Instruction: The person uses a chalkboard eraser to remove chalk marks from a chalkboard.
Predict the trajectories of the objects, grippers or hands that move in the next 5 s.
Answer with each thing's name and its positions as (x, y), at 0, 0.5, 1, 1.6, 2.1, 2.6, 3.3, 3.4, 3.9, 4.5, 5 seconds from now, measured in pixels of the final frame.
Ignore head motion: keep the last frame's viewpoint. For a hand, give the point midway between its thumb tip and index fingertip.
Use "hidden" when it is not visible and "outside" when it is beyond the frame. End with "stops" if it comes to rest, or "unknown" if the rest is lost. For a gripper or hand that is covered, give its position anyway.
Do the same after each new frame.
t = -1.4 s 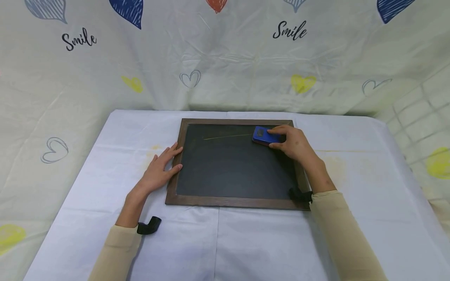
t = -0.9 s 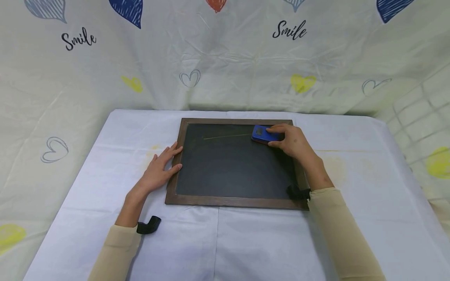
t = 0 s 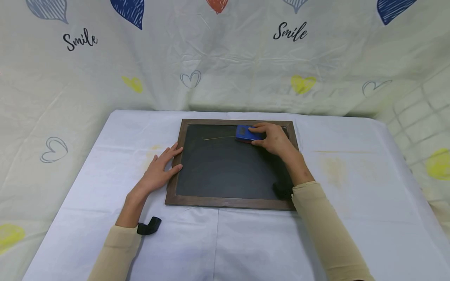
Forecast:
blue chalkboard eraser: (250, 134) (240, 134) (229, 133) (216, 134) (204, 137) (198, 138) (202, 137) (205, 136) (222, 134) (244, 134) (255, 134)
right hand: (257, 135) (246, 135) (235, 134) (222, 135) (210, 137) (203, 139) (208, 138) (211, 137) (230, 134) (252, 134) (263, 135)

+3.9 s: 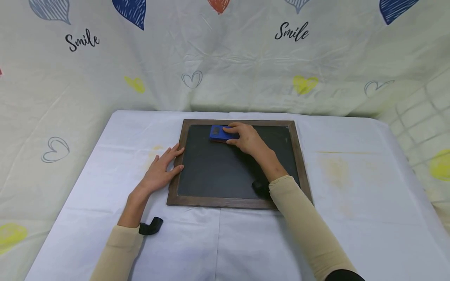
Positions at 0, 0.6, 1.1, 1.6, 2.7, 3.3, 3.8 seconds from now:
blue chalkboard eraser: (224, 134) (245, 134) (256, 134) (269, 136) (279, 132) (314, 136) (334, 148)
right hand: (231, 135) (253, 135) (265, 135) (277, 136) (288, 133) (323, 138) (343, 148)

